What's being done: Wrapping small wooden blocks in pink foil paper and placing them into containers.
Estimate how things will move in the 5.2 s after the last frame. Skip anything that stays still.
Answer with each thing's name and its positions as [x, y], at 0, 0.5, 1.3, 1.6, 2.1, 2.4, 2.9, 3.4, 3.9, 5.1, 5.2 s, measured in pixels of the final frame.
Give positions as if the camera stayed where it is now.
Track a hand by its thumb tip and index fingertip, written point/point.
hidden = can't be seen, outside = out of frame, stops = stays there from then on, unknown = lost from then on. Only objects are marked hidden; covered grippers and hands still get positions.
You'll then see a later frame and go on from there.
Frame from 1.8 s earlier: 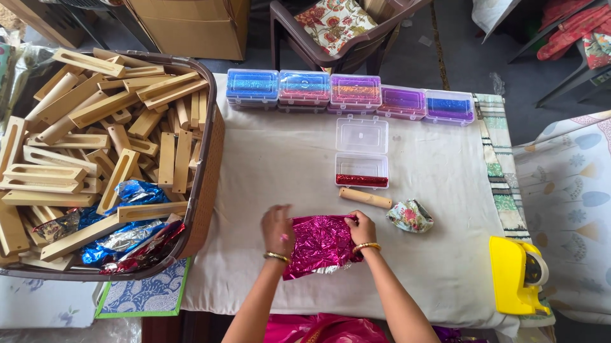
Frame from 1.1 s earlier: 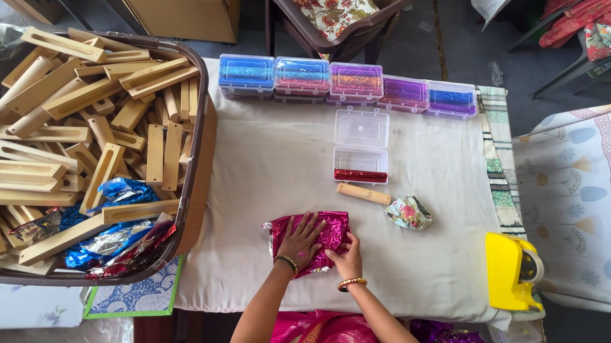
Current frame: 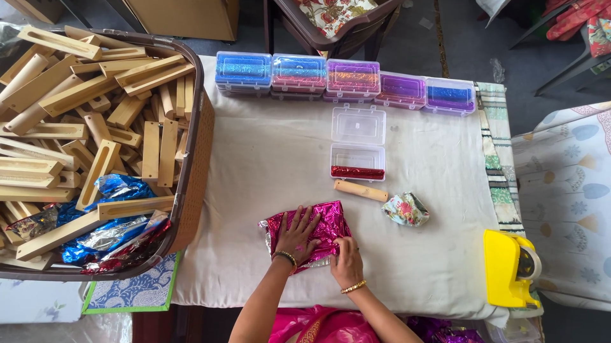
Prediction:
pink foil sheet: [310, 235] [310, 234] [311, 234] [307, 235] [309, 236] [311, 223] [319, 202] [315, 224] [318, 217] [314, 220] [315, 228]
left hand: [321, 241]/[318, 213] [320, 240]/[317, 213] [322, 242]/[318, 213] [322, 244]/[318, 213] [319, 237]/[313, 210] [309, 219]/[305, 202] [300, 197]/[296, 182] [291, 216]/[278, 191] [323, 219]/[329, 200] [295, 208]/[294, 188] [293, 209]/[282, 188]
right hand: [330, 254]/[336, 241] [343, 245]/[343, 244] [358, 236]/[360, 236] [335, 222]/[345, 213] [335, 224]/[344, 217] [338, 218]/[341, 213] [324, 236]/[318, 237] [317, 235]/[322, 209] [322, 239]/[324, 216] [300, 243]/[301, 226] [292, 247]/[299, 220]

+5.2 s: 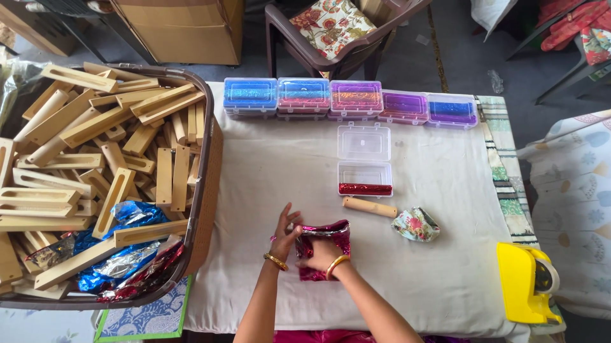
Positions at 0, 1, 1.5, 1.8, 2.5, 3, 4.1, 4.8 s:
pink foil sheet: [324, 243] [323, 234] [320, 231] [321, 232] [317, 237] [322, 237] stops
small rounded wooden block: [370, 207] [370, 207] [370, 207] [370, 207] [370, 207] [370, 207] [363, 224] [318, 252]
left hand: [301, 225]/[289, 204] [323, 252]/[320, 230] [327, 245]/[326, 233] [310, 221]/[304, 199] [322, 300]/[318, 269] [322, 245]/[329, 218] [323, 264]/[333, 217] [324, 236]/[333, 219]
right hand: [301, 264]/[307, 236] [320, 225]/[319, 210] [312, 233]/[318, 210] [315, 229]/[319, 205] [311, 231]/[316, 205] [321, 236]/[320, 209] [377, 236]/[371, 221] [331, 256]/[325, 246]

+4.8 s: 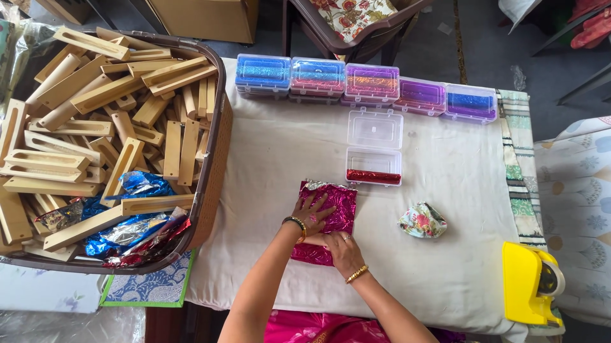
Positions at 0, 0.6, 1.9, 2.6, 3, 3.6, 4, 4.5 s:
pink foil sheet: [326, 223] [327, 241] [320, 222] [325, 227] [325, 226] [324, 233] [323, 232] [325, 226]
left hand: [324, 224]/[335, 207] [307, 263]/[311, 252] [307, 226]/[307, 225] [310, 237]/[313, 231] [311, 236]/[313, 231] [305, 239]/[298, 229] [315, 247]/[319, 242] [308, 237]/[319, 232]
right hand: [330, 244]/[324, 234] [332, 243]/[329, 237] [333, 244]/[335, 240] [337, 243]/[335, 234] [336, 243]/[336, 233] [338, 242]/[335, 232] [339, 241]/[335, 230] [343, 240]/[342, 228]

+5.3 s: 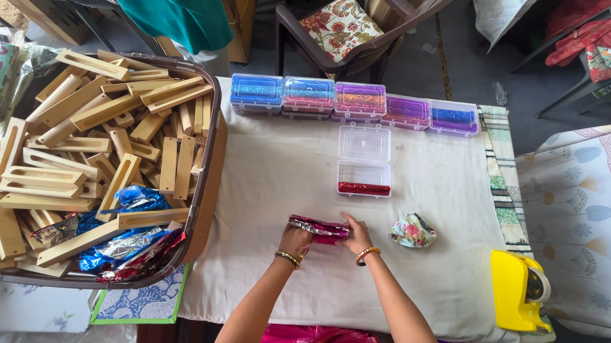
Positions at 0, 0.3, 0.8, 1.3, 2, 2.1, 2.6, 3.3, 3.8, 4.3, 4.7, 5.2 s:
pink foil sheet: [320, 230] [320, 233] [320, 237] [319, 238] [319, 232] [320, 230] [322, 227] [323, 222] [324, 218] stops
left hand: [313, 240]/[309, 237] [312, 236]/[310, 235] [308, 238]/[307, 235] [299, 234]/[304, 228] [297, 228]/[303, 222] [296, 227]/[304, 222] [298, 224]/[303, 222] [302, 225]/[308, 222] [308, 225]/[318, 214] [325, 225]/[332, 215] stops
right hand: [337, 244]/[343, 213] [343, 239]/[339, 235] [337, 239]/[334, 236] [340, 236]/[336, 233] [341, 236]/[336, 226] [341, 234]/[336, 225] [343, 233]/[336, 225] [347, 225]/[337, 220] [346, 221]/[340, 218] [343, 221]/[340, 219] stops

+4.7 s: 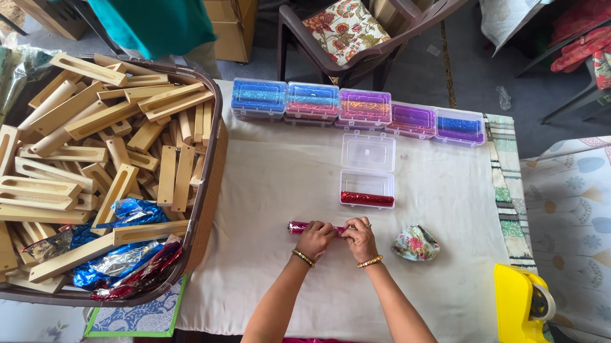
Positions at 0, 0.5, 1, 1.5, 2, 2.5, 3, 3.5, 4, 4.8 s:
pink foil sheet: [323, 229] [323, 230] [324, 230] [326, 231] [323, 233] [324, 232] [334, 230] [341, 227] [341, 227] [366, 183]
left hand: [325, 240]/[335, 230] [328, 239]/[336, 231] [325, 238]/[336, 229] [323, 236]/[335, 229] [327, 233]/[334, 232] [323, 238]/[331, 230] [327, 233]/[338, 224] [335, 232]/[344, 226] [336, 236]/[344, 224] [356, 195]/[368, 183]
right hand: [346, 235]/[343, 235] [345, 238]/[345, 237] [345, 239]/[345, 226] [345, 238]/[347, 229] [345, 236]/[342, 231] [344, 237]/[341, 231] [352, 235]/[349, 224] [355, 236]/[359, 221] [357, 233]/[357, 224] [372, 241]/[379, 227]

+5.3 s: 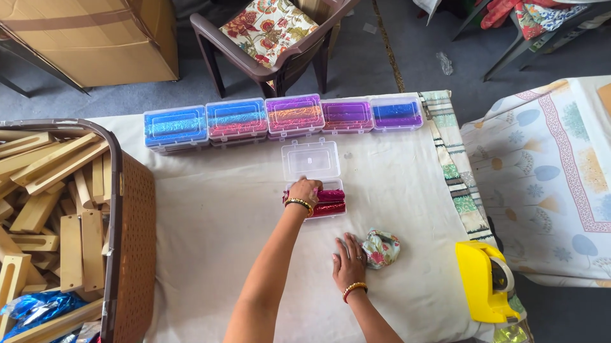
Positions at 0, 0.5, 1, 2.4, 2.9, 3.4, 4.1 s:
left hand: [312, 194]/[320, 190] [314, 202]/[318, 192] [323, 212]/[314, 189] [287, 293]/[289, 284] [283, 299]/[285, 288] [279, 338]/[273, 342] [271, 320]/[274, 336]
right hand: [334, 255]/[338, 238] [334, 255]/[338, 239] [335, 255]/[338, 239] [278, 304]/[276, 295] [290, 295]/[288, 291] outside/[268, 342] outside/[275, 336]

